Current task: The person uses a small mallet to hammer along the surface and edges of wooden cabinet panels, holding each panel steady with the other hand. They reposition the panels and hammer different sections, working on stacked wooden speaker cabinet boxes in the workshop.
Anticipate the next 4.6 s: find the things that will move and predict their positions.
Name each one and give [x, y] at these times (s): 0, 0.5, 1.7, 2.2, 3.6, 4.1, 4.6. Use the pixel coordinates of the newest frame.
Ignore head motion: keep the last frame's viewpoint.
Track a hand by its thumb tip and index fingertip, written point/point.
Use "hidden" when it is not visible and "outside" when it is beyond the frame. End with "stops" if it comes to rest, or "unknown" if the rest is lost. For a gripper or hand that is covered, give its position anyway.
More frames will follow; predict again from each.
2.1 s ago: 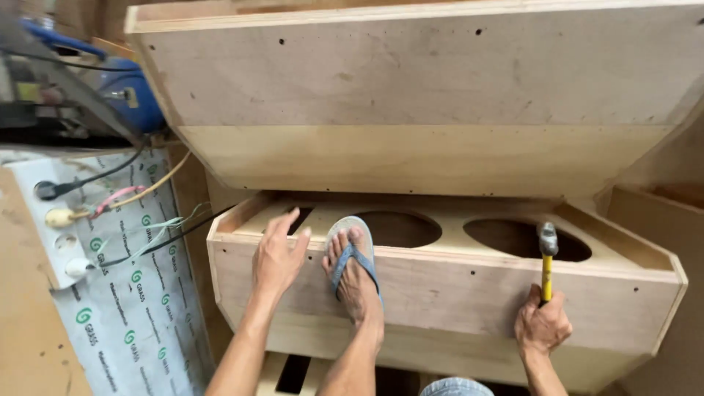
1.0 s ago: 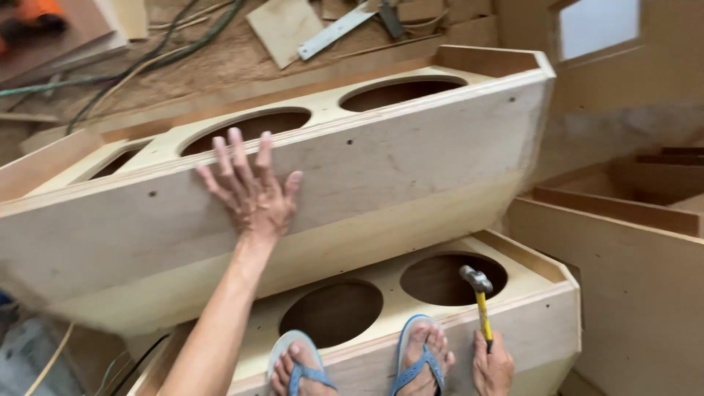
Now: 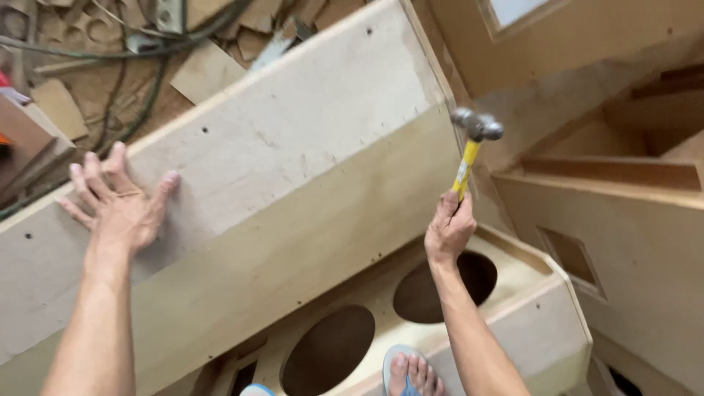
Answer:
yellow-handled ball-peen hammer: [465, 167] [475, 153] [416, 143] [395, 150] [395, 178] [381, 187] [360, 154]
plywood speaker cabinet: [242, 215] [245, 211] [239, 200] [241, 206] [235, 195] stops
left hand: [169, 173]/[112, 147] [166, 169]/[106, 146] [171, 159]/[114, 133] [174, 160]/[118, 133] [172, 152]/[116, 125] [172, 145]/[117, 117] [170, 146]/[116, 118]
right hand: [452, 192]/[443, 200] [456, 180]/[453, 188] [418, 171]/[426, 183] [398, 175]/[407, 186] [398, 202]/[400, 207] [382, 207]/[388, 212] [374, 180]/[378, 185]

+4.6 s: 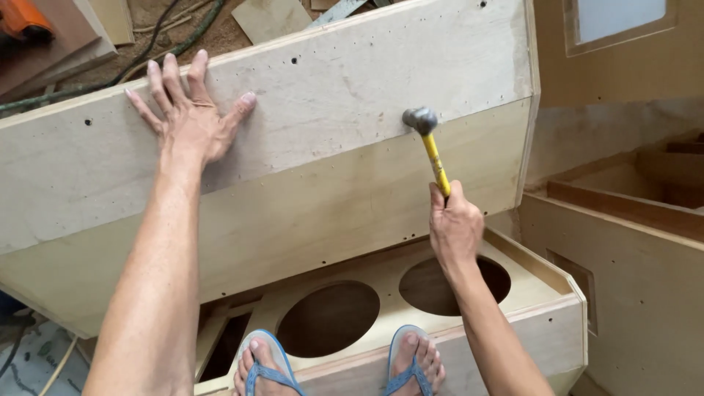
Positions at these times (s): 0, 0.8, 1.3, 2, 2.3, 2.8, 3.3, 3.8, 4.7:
yellow-handled ball-peen hammer: [435, 160] [477, 176] [438, 195] [392, 185] [397, 155] [391, 205] [363, 138] [350, 196] [324, 151]
plywood speaker cabinet: [280, 163] [273, 157] [278, 157] [267, 157] [270, 173] [266, 171] [257, 160] [255, 153] [259, 162]
left hand: [250, 102]/[199, 60] [250, 99]/[199, 58] [251, 97]/[199, 56] [251, 98]/[200, 57] [252, 102]/[202, 63] [248, 98]/[194, 61] [253, 103]/[204, 67] [247, 97]/[197, 59] [227, 97]/[199, 57]
right hand: [442, 188]/[443, 194] [451, 203]/[452, 212] [427, 222]/[430, 230] [390, 204]/[400, 212] [390, 182]/[403, 194] [389, 221]/[398, 227] [370, 176]/[385, 186] [360, 224]/[373, 229] [331, 178]/[349, 185]

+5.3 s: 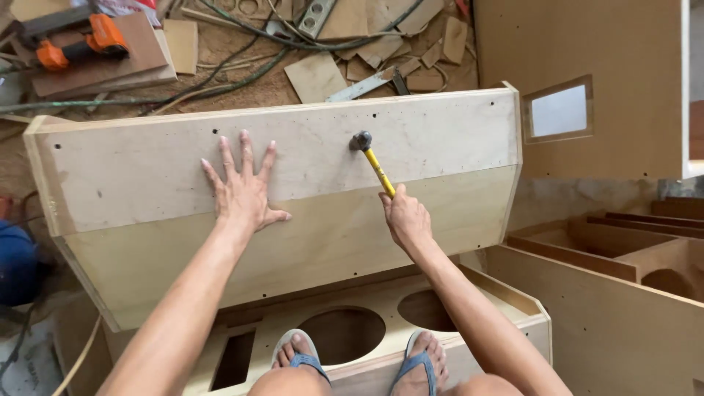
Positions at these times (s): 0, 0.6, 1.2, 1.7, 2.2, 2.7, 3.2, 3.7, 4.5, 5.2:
yellow-handled ball-peen hammer: [377, 172] [423, 225] [486, 221] [478, 213] [495, 224] [472, 230] [461, 242] [388, 240] [379, 265] [360, 224]
plywood speaker cabinet: [297, 198] [314, 200] [313, 202] [319, 199] [318, 203] [321, 201] [320, 197] [322, 205] stops
left hand: [285, 218]/[272, 147] [274, 226]/[276, 151] [293, 209]/[273, 141] [300, 208]/[279, 139] [305, 208]/[282, 139] [302, 208]/[283, 139] [303, 207]/[282, 133] [292, 187]/[282, 142] [284, 184]/[283, 145] [269, 191]/[283, 144]
right hand: [381, 195]/[397, 201] [422, 249]/[418, 268] [481, 245]/[475, 257] [473, 235]/[469, 249] [480, 241]/[474, 255] [464, 246]/[461, 258] [441, 264]/[439, 262] [382, 257]/[384, 261] [377, 272]/[378, 271] [363, 245]/[374, 253]

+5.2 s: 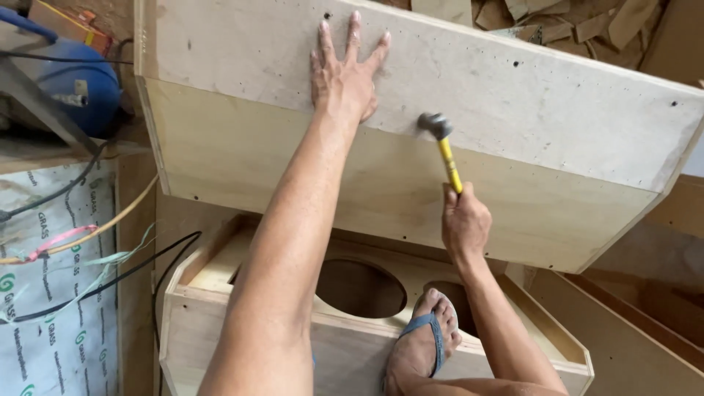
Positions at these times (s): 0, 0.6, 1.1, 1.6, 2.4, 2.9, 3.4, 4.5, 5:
yellow-handled ball-peen hammer: [450, 163] [423, 195] [432, 187] [452, 162] [432, 151] [414, 182] [415, 149] [434, 118] [440, 134]
plywood speaker cabinet: [412, 134] [419, 136] [419, 126] [405, 134] [404, 140] [405, 145] [403, 123] [414, 124] [391, 127]
left hand: [353, 96]/[385, 36] [350, 97]/[384, 31] [351, 74]/[352, 26] [329, 80]/[324, 44] [317, 79]/[321, 48] [317, 82]/[321, 51] [308, 95]/[327, 50] [280, 111]/[294, 92] [268, 187]/[281, 194]
right hand: [448, 189]/[457, 200] [431, 207]/[444, 216] [436, 213]/[451, 222] [444, 189]/[441, 199] [431, 175]/[437, 186] [419, 201]/[429, 205] [425, 191]/[437, 200] [448, 152]/[471, 160] [448, 164]/[472, 178]

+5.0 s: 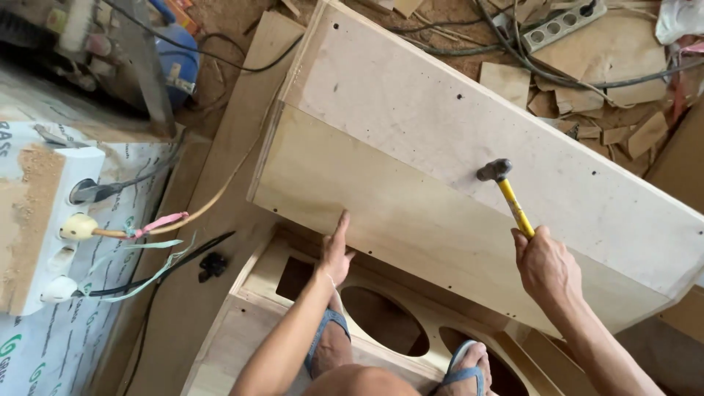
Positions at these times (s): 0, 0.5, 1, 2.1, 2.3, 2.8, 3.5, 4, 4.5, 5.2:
yellow-handled ball-peen hammer: [514, 205] [481, 200] [459, 191] [445, 204] [468, 180] [450, 140] [467, 131] [437, 134] [415, 135] [397, 117]
plywood speaker cabinet: [473, 187] [467, 180] [468, 176] [469, 182] [470, 181] [474, 170] [472, 170] [476, 177] [463, 168] [459, 175]
left hand: [351, 205]/[344, 216] [359, 228]/[340, 233] [353, 226]/[340, 230] [352, 223]/[341, 230] [352, 222]/[342, 228] [357, 226]/[347, 230] [357, 221]/[348, 227] [359, 226]/[348, 231] [355, 226]/[349, 230] [362, 232]/[354, 232]
right hand: [518, 230]/[532, 249] [467, 222]/[467, 238] [453, 213]/[457, 226] [443, 221]/[452, 231] [458, 202]/[458, 218] [445, 180]/[452, 200] [454, 171]/[455, 193] [427, 168]/[439, 189] [417, 173]/[432, 189] [394, 156]/[410, 181]

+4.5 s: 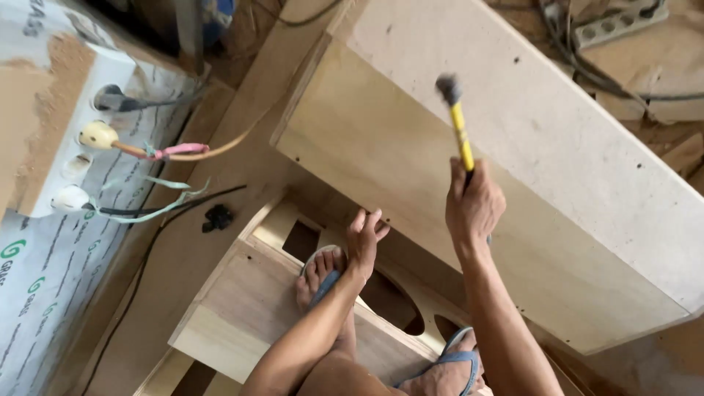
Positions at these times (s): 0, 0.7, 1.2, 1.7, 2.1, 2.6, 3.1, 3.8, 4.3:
yellow-handled ball-peen hammer: [461, 132] [458, 110] [475, 99] [452, 98] [448, 92] [404, 93] [429, 98] [431, 63] [422, 110]
plywood speaker cabinet: [495, 176] [491, 182] [499, 188] [503, 189] [515, 174] [510, 186] [520, 182] [518, 184] [526, 186]
left hand: [374, 214]/[361, 217] [380, 221]/[366, 219] [382, 219]/[370, 213] [386, 218]/[375, 216] [387, 214]/[377, 211] [388, 218]/[387, 210] [391, 214]/[386, 208] [394, 216]/[393, 208] [398, 219]/[391, 207]
right hand: [454, 172]/[465, 191] [445, 150]/[454, 179] [458, 136]/[464, 161] [435, 135]/[440, 161] [438, 134]/[452, 157] [410, 116]/[431, 137] [420, 121]/[435, 150] [425, 100]/[432, 117] [421, 140]/[432, 161]

